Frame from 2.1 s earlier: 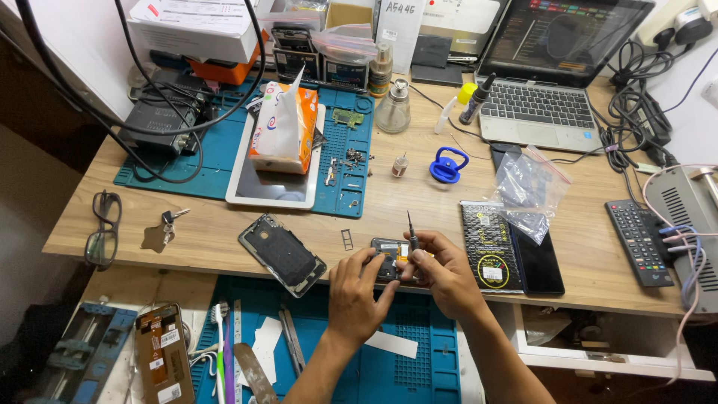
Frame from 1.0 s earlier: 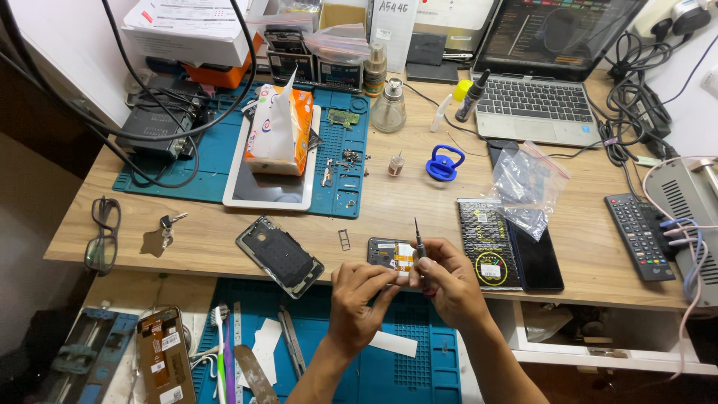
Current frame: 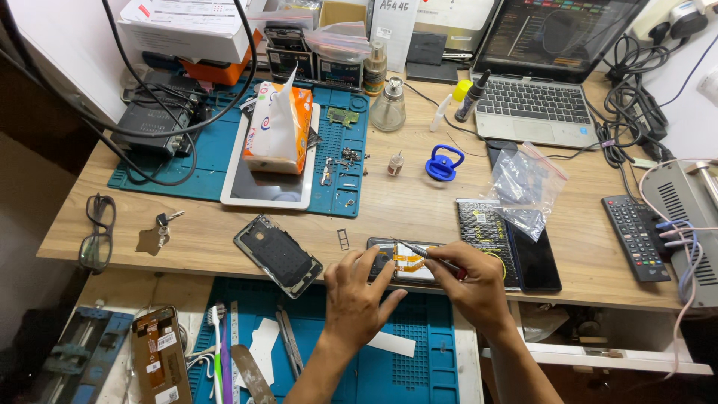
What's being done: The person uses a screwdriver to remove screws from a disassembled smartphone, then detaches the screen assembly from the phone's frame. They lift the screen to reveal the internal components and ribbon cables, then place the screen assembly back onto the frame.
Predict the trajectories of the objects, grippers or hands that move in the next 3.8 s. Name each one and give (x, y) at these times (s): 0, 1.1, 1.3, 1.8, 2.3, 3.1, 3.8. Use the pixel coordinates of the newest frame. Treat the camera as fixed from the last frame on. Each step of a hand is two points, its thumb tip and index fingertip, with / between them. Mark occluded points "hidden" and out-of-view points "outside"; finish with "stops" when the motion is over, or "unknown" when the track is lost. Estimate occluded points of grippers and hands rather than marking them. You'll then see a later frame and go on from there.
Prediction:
small precision screwdriver: (431, 257) (427, 269) (419, 265) (398, 254) stops
right hand: (425, 263)/(425, 254) (418, 270)/(420, 268) (415, 270)/(420, 268) (400, 263)/(395, 255) (405, 258)/(397, 246) (401, 265)/(402, 246) (407, 264)/(396, 249)

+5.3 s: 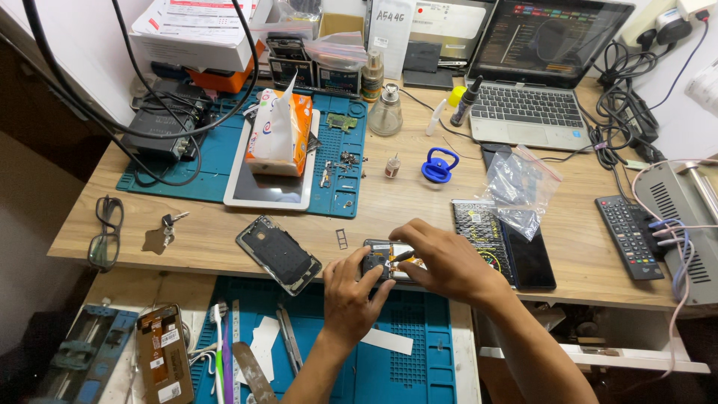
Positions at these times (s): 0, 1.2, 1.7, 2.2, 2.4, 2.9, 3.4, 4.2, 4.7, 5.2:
small precision screwdriver: (405, 256) (427, 248) (444, 250) (445, 250) (445, 251) (444, 250) (444, 250) (443, 253) (490, 271) (470, 282)
opened smartphone with orange ribbon cables: (402, 263) (406, 262) (414, 262) (415, 262) (414, 263) (413, 264) (412, 263) (405, 264) (417, 262) (414, 261)
left hand: (392, 281)/(382, 268) (389, 276)/(383, 264) (388, 270)/(391, 263) (389, 267)/(390, 264) (384, 268)/(388, 262) (386, 260)/(386, 261) (380, 262)/(385, 258) (277, 257)/(275, 249) (412, 285)/(413, 258) (423, 284)/(428, 248)
right hand: (400, 266)/(394, 241) (422, 255)/(425, 248) (448, 249)/(453, 245) (448, 249)/(451, 245) (447, 249)/(451, 245) (446, 249)/(449, 245) (444, 249)/(449, 246) (444, 253)/(447, 249) (481, 271)/(483, 266) (469, 282)/(470, 278)

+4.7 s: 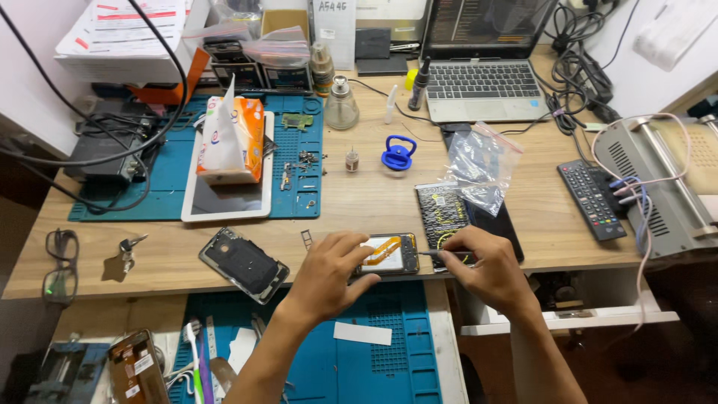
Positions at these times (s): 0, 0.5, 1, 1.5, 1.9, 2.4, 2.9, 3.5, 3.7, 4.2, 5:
small precision screwdriver: (449, 254) (431, 267) (403, 264) (408, 260) (412, 256) (413, 253) (411, 252) (415, 252) (417, 251) (420, 251) (438, 256)
left hand: (376, 277)/(375, 251) (390, 274)/(392, 238) (387, 272)/(387, 234) (387, 272)/(385, 236) (387, 272)/(387, 238) (388, 272)/(387, 236) (387, 272)/(388, 234) (389, 271)/(391, 232) (391, 269)/(390, 232) (392, 271)/(396, 234) (399, 269)/(399, 259)
right hand: (440, 255)/(441, 249) (430, 268)/(431, 263) (402, 272)/(396, 248) (408, 255)/(406, 236) (413, 262)/(404, 242) (404, 264)/(403, 235) (408, 262)/(396, 228) (414, 252)/(412, 236) (417, 250)/(419, 238) (417, 255)/(413, 243) (430, 261)/(429, 248)

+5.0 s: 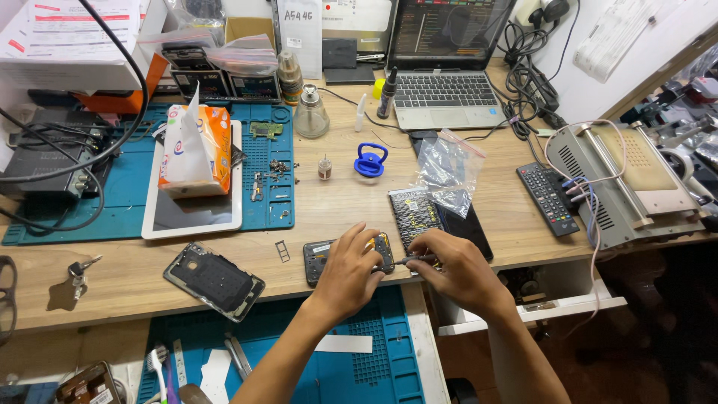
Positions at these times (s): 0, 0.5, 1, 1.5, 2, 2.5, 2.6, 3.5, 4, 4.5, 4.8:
small precision screwdriver: (417, 259) (424, 264) (417, 261) (409, 262) hidden hidden hidden hidden (401, 258) (408, 256) (409, 255)
left hand: (379, 275)/(378, 265) (379, 273)/(381, 267) (378, 272)/(384, 259) (379, 275)/(384, 258) (375, 276)/(384, 258) (291, 262)/(294, 257) (250, 263)/(252, 253) (378, 277)/(382, 237) stops
right hand: (410, 265)/(409, 252) (419, 267)/(421, 259) (411, 266)/(412, 256) (409, 266)/(403, 259) (397, 262)/(390, 248) (401, 255)/(405, 241) (397, 256)/(399, 242) (404, 261)/(390, 245) (402, 266)/(383, 238) (407, 261)/(387, 223) (404, 256)/(394, 228)

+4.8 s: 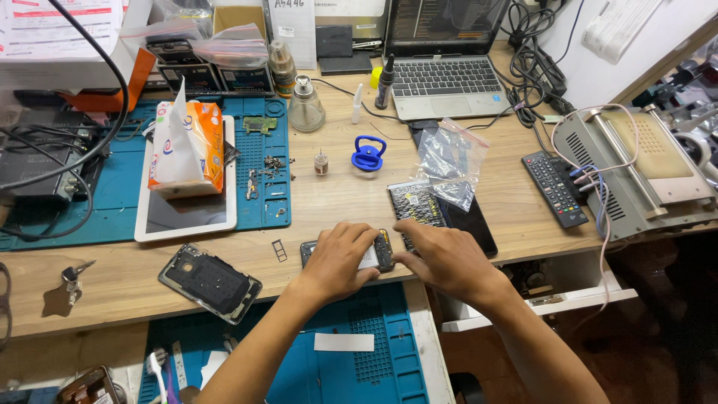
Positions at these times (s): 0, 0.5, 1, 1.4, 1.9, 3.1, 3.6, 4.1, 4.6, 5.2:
left hand: (376, 274)/(377, 233) (375, 273)/(378, 229) (376, 274)/(379, 229) (376, 273)/(378, 234) (377, 274)/(379, 235) (383, 271)/(384, 251) (384, 271)/(385, 250) (383, 271)/(384, 250) (383, 271)/(384, 250) (384, 272)/(385, 244)
right hand: (404, 255)/(393, 226) (405, 255)/(397, 232) (407, 260)/(393, 235) (410, 260)/(400, 240) (412, 263)/(398, 244) (416, 266)/(421, 260) (414, 269)/(408, 261) (407, 267)/(399, 244) (410, 251)/(414, 247) (410, 251)/(408, 250)

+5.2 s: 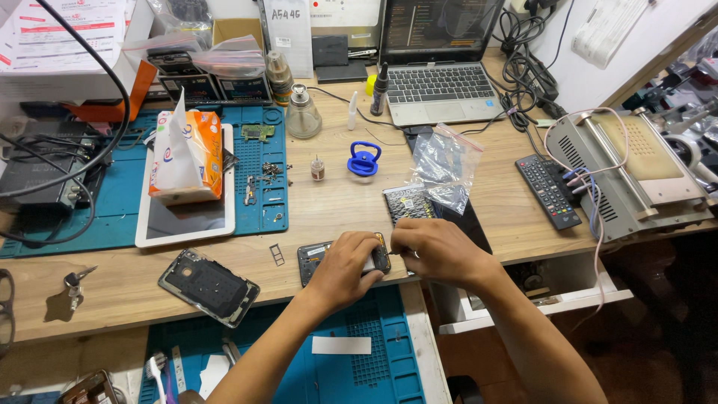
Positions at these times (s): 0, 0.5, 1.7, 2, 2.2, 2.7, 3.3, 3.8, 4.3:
small precision screwdriver: (397, 250) (385, 235) (392, 245) (396, 243) (395, 243) (398, 244) (402, 249) (404, 246) (398, 244)
left hand: (379, 274)/(380, 247) (379, 276)/(376, 233) (370, 276)/(365, 239) stops
right hand: (404, 253)/(402, 252) (393, 240)/(384, 227) (395, 244)/(385, 231) (399, 247)/(383, 229) (397, 245)/(388, 229) (400, 247)/(389, 230) (393, 252)/(392, 231) (402, 253)/(402, 240) (395, 245)/(398, 240)

